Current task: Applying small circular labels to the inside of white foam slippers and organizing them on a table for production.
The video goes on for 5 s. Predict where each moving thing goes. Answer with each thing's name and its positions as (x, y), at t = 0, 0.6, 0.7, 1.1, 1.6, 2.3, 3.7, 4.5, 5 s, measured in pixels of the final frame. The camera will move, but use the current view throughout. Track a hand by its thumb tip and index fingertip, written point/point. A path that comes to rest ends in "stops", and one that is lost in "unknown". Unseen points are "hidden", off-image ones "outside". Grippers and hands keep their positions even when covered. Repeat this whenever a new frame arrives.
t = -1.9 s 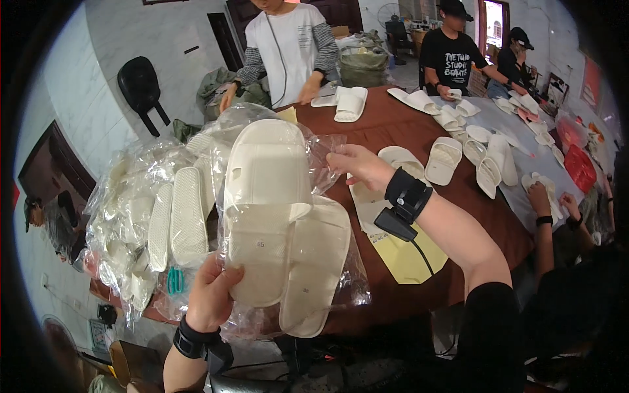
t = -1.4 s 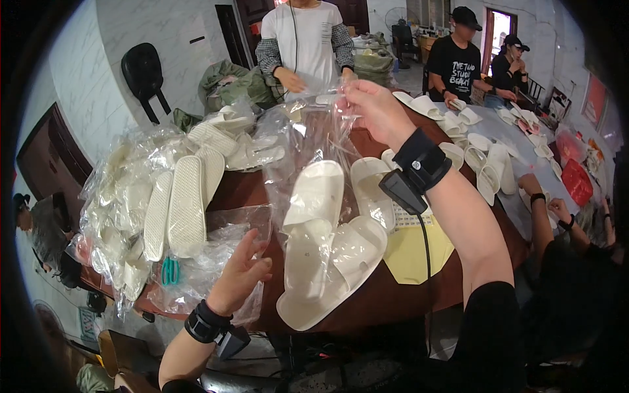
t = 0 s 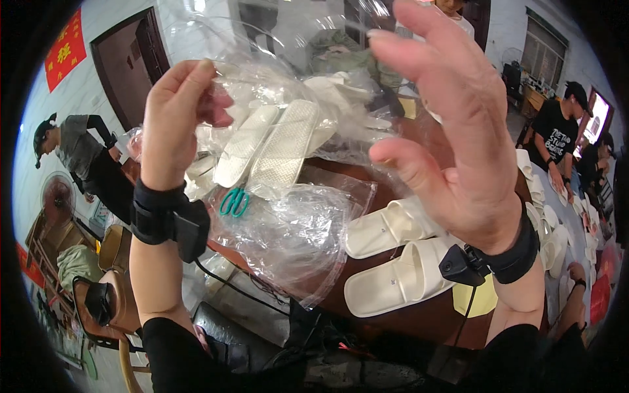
white foam slipper: (398, 226) (398, 226) (398, 226) (398, 226) (398, 226) (398, 226) (398, 226) (398, 226) (423, 224)
clear plastic bag: (290, 84) (272, 190) (268, 163) (208, 181) (242, 232) (260, 234) (275, 216) stops
teal-handled scissors: (234, 201) (234, 201) (234, 201) (238, 203) (211, 206) (196, 218) (224, 193) (215, 201) (215, 201)
left hand: (205, 61)/(216, 71) (179, 153)/(194, 157) (182, 160)/(203, 169) (240, 210)/(231, 206) (210, 221)/(210, 215) (188, 232)/(184, 220) (227, 200)/(219, 197) (218, 199)/(223, 182) (355, 251)/(363, 231)
right hand: (370, 156)/(374, 38) (317, 155)/(274, 136) (333, 136)/(294, 116) (298, 155)/(242, 138) (290, 213)/(250, 206) (279, 225)/(259, 221) (427, 198)/(415, 179) (425, 287)/(425, 283) (425, 277)/(431, 275)

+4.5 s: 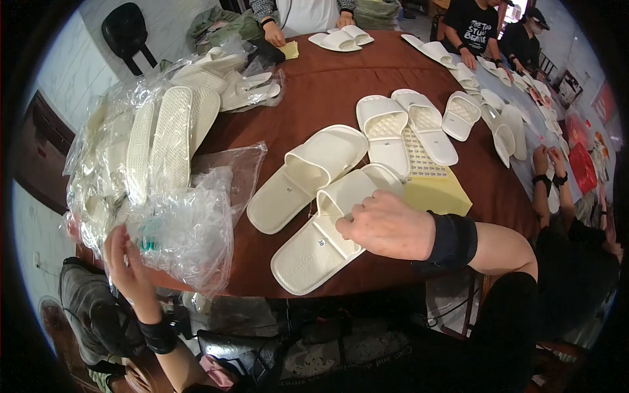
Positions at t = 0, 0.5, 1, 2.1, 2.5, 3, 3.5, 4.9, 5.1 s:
white foam slipper: (305, 177) (311, 170) (301, 180) (291, 190) stops
white foam slipper: (329, 231) (335, 232) (355, 225) (354, 183) stops
left hand: (130, 245)/(124, 228) (275, 225)/(272, 201) (288, 234)/(281, 214) (343, 267)/(351, 238) (350, 269)/(357, 243) unknown
right hand: (363, 233)/(361, 228) (360, 222)/(364, 218) (362, 204)/(365, 197) (369, 193)/(364, 188) (363, 198)/(356, 191) (365, 201)/(353, 191) (378, 193)/(373, 184) (379, 205)/(367, 198) (378, 202)/(371, 192)

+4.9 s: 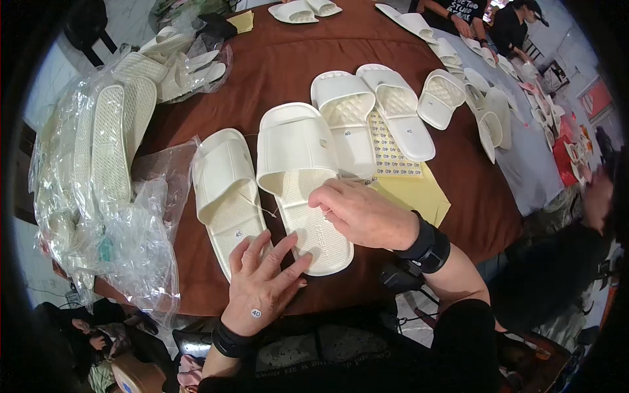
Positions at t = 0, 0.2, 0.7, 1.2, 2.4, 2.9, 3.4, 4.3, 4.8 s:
left hand: (296, 284)/(309, 258) (296, 282)/(309, 256) (297, 281)/(308, 258) (294, 279)/(304, 256) (293, 279)/(305, 254) (293, 278)/(305, 253) (293, 280)/(303, 254) (293, 281)/(304, 255) (264, 275)/(266, 255)
right hand: (333, 211)/(318, 203) (333, 208)/(323, 197) (340, 226)/(332, 225) (334, 252)/(335, 246) (345, 229)/(344, 225) (342, 236)/(340, 231) (344, 237)/(341, 232) (345, 233)/(344, 227) (345, 211)/(335, 206)

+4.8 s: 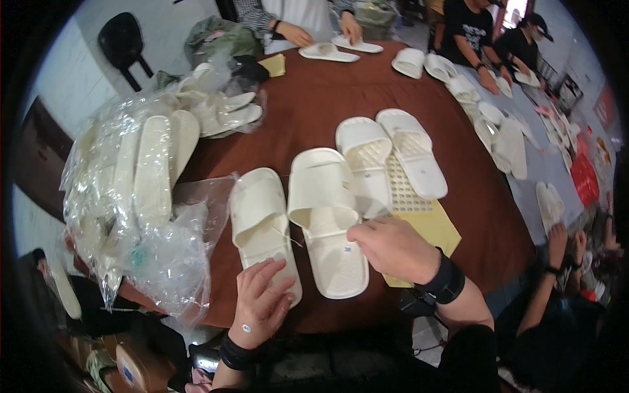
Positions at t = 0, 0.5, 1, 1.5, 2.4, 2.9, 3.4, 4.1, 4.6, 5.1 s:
white foam slipper: (263, 234) (270, 235) (269, 234) (259, 229) (243, 231) (218, 239) (388, 154) (462, 110) (462, 140) (462, 140)
white foam slipper: (327, 221) (330, 221) (326, 219) (318, 208) (315, 212) (353, 225) (528, 214) (528, 139) (488, 147) (501, 152)
left hand: (288, 296)/(292, 279) (265, 286)/(258, 268) (254, 277)/(249, 260) (257, 264)/(258, 245) (242, 273)/(242, 260) (199, 308)/(198, 281) (373, 181)/(373, 152) (463, 106)/(462, 102) (414, 92)/(400, 89) (126, 337)/(134, 332)
right hand: (364, 245)/(355, 240) (365, 226)/(357, 216) (351, 233)/(345, 217) (336, 231)/(336, 220) (321, 260)/(303, 238) (350, 280)/(340, 257) (503, 247)/(523, 229) (512, 159)/(517, 136) (493, 193)/(491, 165) (513, 165)/(510, 155)

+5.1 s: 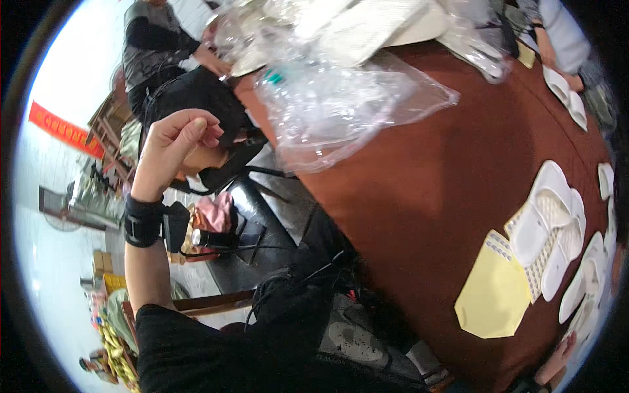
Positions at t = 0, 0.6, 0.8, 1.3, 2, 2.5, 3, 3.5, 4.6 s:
left hand: (201, 120)/(215, 122) (211, 215)/(197, 206) (207, 226)/(194, 218) (266, 236)/(249, 225) (270, 247)/(251, 232) (273, 250)/(257, 238) (211, 202)/(204, 208) (214, 182)/(201, 174) (242, 192)/(243, 179)
right hand: (567, 341)/(574, 333) (567, 339)/(571, 335) (568, 336)/(570, 332) (569, 336)/(570, 335) (571, 332)/(574, 331) (569, 333)/(573, 333) (564, 331)/(569, 325) (557, 331)/(561, 328) (558, 334)/(563, 331)

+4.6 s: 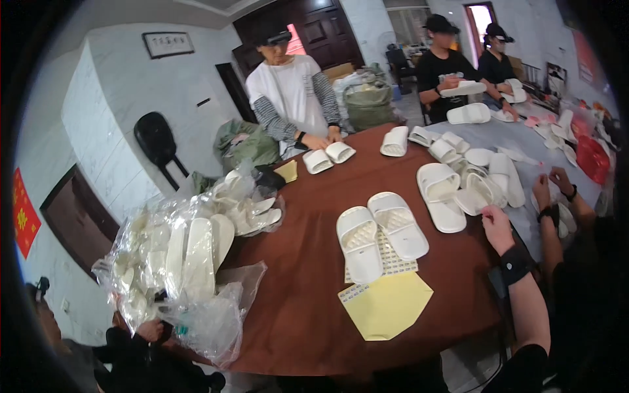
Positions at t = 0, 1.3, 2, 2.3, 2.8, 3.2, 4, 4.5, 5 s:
black thermos with steel lid: hidden hidden (281, 352) (280, 355) hidden hidden hidden (310, 350) (375, 302)
left hand: outside outside (241, 382)/(245, 387) (246, 383)/(249, 387) (243, 379)/(244, 382) (241, 381)/(240, 383) (264, 366)/(262, 364) outside/(261, 390) outside/(334, 360)
right hand: (486, 218)/(485, 213) outside/(296, 381) outside/(349, 349) outside/(350, 347) outside/(355, 342) outside/(353, 348) outside/(319, 363) outside/(309, 362) outside/(330, 352)

